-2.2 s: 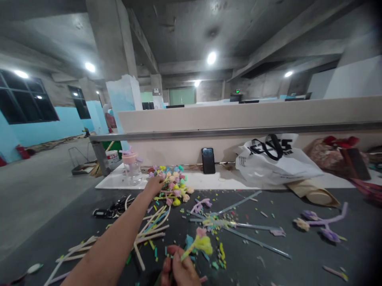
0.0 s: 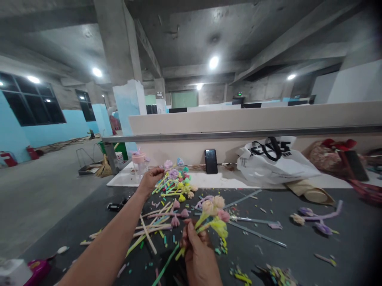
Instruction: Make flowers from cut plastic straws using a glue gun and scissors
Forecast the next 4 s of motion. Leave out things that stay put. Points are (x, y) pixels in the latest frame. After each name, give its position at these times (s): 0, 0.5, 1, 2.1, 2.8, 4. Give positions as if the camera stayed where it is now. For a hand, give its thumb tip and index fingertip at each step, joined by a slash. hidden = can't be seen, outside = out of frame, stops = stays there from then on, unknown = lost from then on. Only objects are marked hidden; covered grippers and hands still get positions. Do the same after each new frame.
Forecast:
bouquet of pastel straw flowers: (213, 218) (215, 219) (215, 220) (207, 211) (209, 214) (218, 216)
pink straw flower sprig: (178, 211) (178, 212) (178, 212) (191, 197) hidden hidden
left hand: (166, 172)/(167, 171) (191, 221)/(194, 224) (174, 209)/(173, 206) (195, 221)/(193, 225) (170, 183)/(168, 179) (192, 212)/(193, 213)
right hand: (189, 222)/(188, 223) (196, 220)/(197, 219) (200, 218)/(201, 219) (189, 222)/(188, 218) (192, 221)/(192, 221) (198, 219)/(201, 213)

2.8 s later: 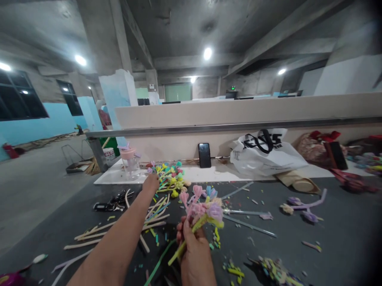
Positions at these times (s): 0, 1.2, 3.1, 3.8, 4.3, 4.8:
bouquet of pastel straw flowers: (202, 211) (211, 211) (201, 213) (189, 219) (216, 215) (206, 214)
left hand: (162, 178)/(160, 175) (185, 209)/(186, 209) (181, 232)/(182, 234) (161, 232)/(173, 198) (160, 174)/(160, 173) (171, 175)/(170, 172)
right hand: (184, 219)/(184, 218) (190, 217)/(194, 210) unknown

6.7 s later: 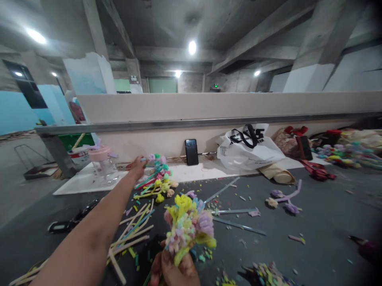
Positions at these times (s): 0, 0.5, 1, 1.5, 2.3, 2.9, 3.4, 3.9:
bouquet of pastel straw flowers: hidden (186, 226) (197, 224) (207, 221) (192, 219) (190, 221) (215, 221) (210, 221)

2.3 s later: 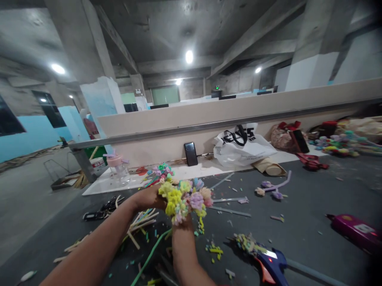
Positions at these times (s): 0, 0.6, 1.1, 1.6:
bouquet of pastel straw flowers: (184, 199) (182, 200) (200, 200) (196, 200)
left hand: (170, 211)/(179, 202) (163, 193)/(170, 184) (166, 176)/(169, 173) (171, 178)/(172, 174)

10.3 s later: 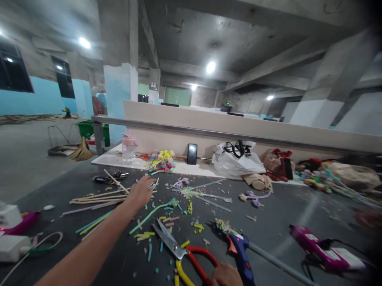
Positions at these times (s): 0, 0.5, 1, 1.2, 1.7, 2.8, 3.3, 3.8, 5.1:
long-stemmed green straw flower: (155, 211) (155, 211) (155, 211) (155, 211) (166, 202) (156, 162) (157, 166) (158, 170) hidden
blue hot glue gun: (238, 243) (238, 243) (238, 243) (238, 243) (238, 243) (238, 243) (238, 243) (238, 243) (229, 224)
clear glue stick: (209, 184) (209, 184) (199, 190) (194, 193) (215, 194) hidden hidden hidden hidden
left hand: (148, 187)/(154, 181) (135, 186)/(142, 184) (134, 185)/(142, 182) (142, 187)/(148, 185) (161, 202)/(162, 206) (136, 178)/(130, 165) (148, 189)/(154, 176) (150, 190)/(157, 179) (245, 262)/(243, 255)

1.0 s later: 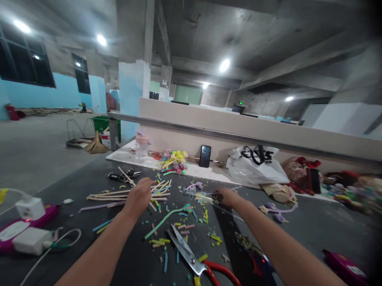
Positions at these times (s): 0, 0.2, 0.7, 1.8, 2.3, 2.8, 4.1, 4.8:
long-stemmed green straw flower: (169, 215) (169, 215) (181, 208) (171, 164) (172, 169) (174, 174) hidden hidden
blue hot glue gun: (261, 265) (261, 265) (261, 265) (261, 265) (261, 265) (261, 265) (253, 242) (233, 246)
clear glue stick: (214, 197) (209, 200) (237, 206) hidden hidden hidden hidden hidden
left hand: (148, 187)/(156, 184) (156, 190)/(162, 188) (176, 208)/(177, 212) (153, 182)/(148, 168) (164, 194)/(172, 181) (165, 195)/(174, 184) outside outside/(258, 271)

